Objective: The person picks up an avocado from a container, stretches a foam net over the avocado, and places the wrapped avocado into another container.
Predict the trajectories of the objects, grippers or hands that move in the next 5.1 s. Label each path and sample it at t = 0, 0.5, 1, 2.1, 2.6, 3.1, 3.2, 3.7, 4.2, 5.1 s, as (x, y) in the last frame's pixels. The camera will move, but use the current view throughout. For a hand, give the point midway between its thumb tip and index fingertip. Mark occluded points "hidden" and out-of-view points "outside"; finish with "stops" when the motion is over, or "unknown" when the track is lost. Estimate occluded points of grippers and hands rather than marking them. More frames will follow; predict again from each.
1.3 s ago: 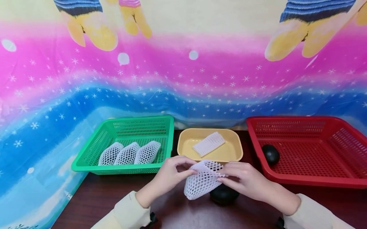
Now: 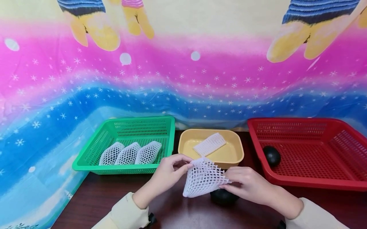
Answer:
white foam net sleeve: (204, 178) (203, 181) (202, 178) (200, 177) (200, 175) (188, 172) (187, 173) (182, 175) (181, 175) (186, 180)
dark avocado: (224, 196) (224, 196) (224, 196) (224, 196) (224, 196) (224, 196) (224, 196) (224, 196) (223, 194) (225, 181)
left hand: (195, 165) (200, 170) (204, 175) (202, 175) (201, 180) (189, 179) (188, 180) (184, 181) (182, 174) (186, 178)
right hand: (222, 189) (219, 188) (218, 185) (216, 183) (217, 180) (229, 178) (229, 180) (225, 193) (221, 194) (225, 182)

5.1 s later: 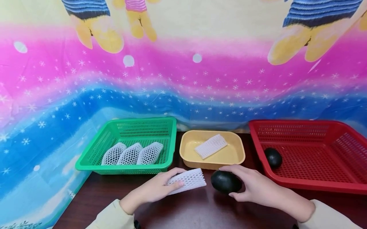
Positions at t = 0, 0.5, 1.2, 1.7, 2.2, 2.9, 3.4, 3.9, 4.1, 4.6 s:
white foam net sleeve: (187, 181) (193, 184) (200, 182) (200, 181) (204, 183) (206, 182) (203, 177) (205, 178) (207, 179) (208, 180)
dark avocado: (226, 182) (224, 180) (222, 180) (219, 180) (219, 182) (213, 182) (213, 176) (203, 177) stops
left hand: (187, 179) (194, 182) (204, 179) (206, 178) (210, 181) (209, 182) (204, 176) (207, 177) (208, 179) (209, 181)

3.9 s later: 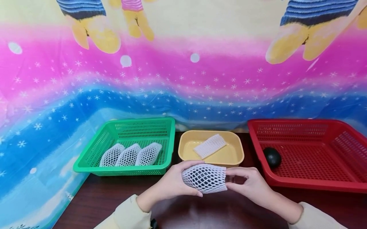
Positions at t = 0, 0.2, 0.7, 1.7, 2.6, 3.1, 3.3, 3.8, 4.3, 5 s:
white foam net sleeve: (204, 178) (205, 180) (207, 180) (187, 169) (156, 139) (158, 146) (156, 148) (158, 150) stops
dark avocado: (202, 178) (202, 179) (203, 180) (183, 170) (154, 143) (156, 148) (155, 150) (157, 152) stops
left hand: (206, 177) (207, 179) (208, 182) (190, 170) (159, 136) (161, 142) (159, 145) (160, 146) (161, 151) (162, 155)
right hand: (226, 181) (224, 181) (223, 183) (243, 163) (270, 142) (269, 151) (270, 152) (272, 158) (270, 160) (274, 161)

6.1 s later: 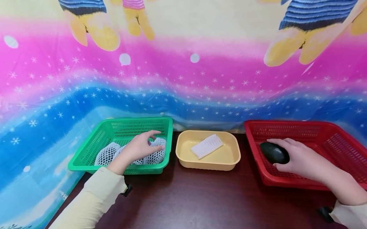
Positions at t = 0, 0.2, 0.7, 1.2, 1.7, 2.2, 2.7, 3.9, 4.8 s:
dark avocado: (275, 153) (271, 155) (253, 170) (235, 183) (224, 193) (220, 194) (220, 194) (220, 196) (222, 197)
white foam net sleeve: (207, 146) (207, 146) (207, 146) (207, 146) (207, 146) (208, 146) (209, 145) (213, 141) (206, 145)
left hand: (164, 140) (168, 137) (184, 136) (199, 136) (204, 141) (205, 146) (203, 146) (208, 142) (199, 146)
right hand: (273, 155) (268, 156) (249, 171) (231, 184) (221, 193) (218, 194) (218, 194) (216, 196) (225, 173)

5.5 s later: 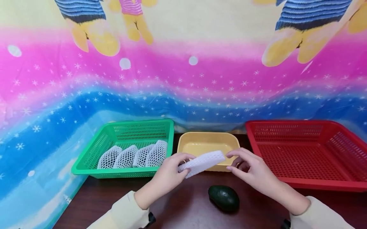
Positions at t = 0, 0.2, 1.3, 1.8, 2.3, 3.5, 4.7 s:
white foam net sleeve: (202, 163) (203, 168) (205, 177) (204, 178) (204, 177) (202, 181) (200, 180)
left hand: (195, 165) (197, 170) (205, 171) (195, 165) (199, 171) (193, 177) (203, 187)
right hand: (229, 165) (224, 170) (217, 184) (219, 183) (219, 181) (223, 185) (214, 185)

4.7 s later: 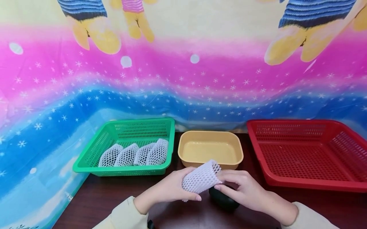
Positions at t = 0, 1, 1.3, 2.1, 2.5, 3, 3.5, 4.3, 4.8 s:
dark avocado: (224, 198) (224, 198) (224, 198) (227, 196) (230, 187) (231, 182) (227, 183) (221, 180) (220, 181)
white foam net sleeve: (201, 179) (184, 173) (185, 174) (189, 180) (188, 179) (189, 181) (197, 183) (200, 179) (203, 180)
left hand: (204, 186) (187, 180) (186, 180) (189, 185) (187, 184) (189, 186) (196, 186) (201, 181) (204, 180)
right hand: (215, 184) (225, 191) (225, 197) (226, 197) (231, 189) (233, 185) (229, 184) (224, 181) (224, 181)

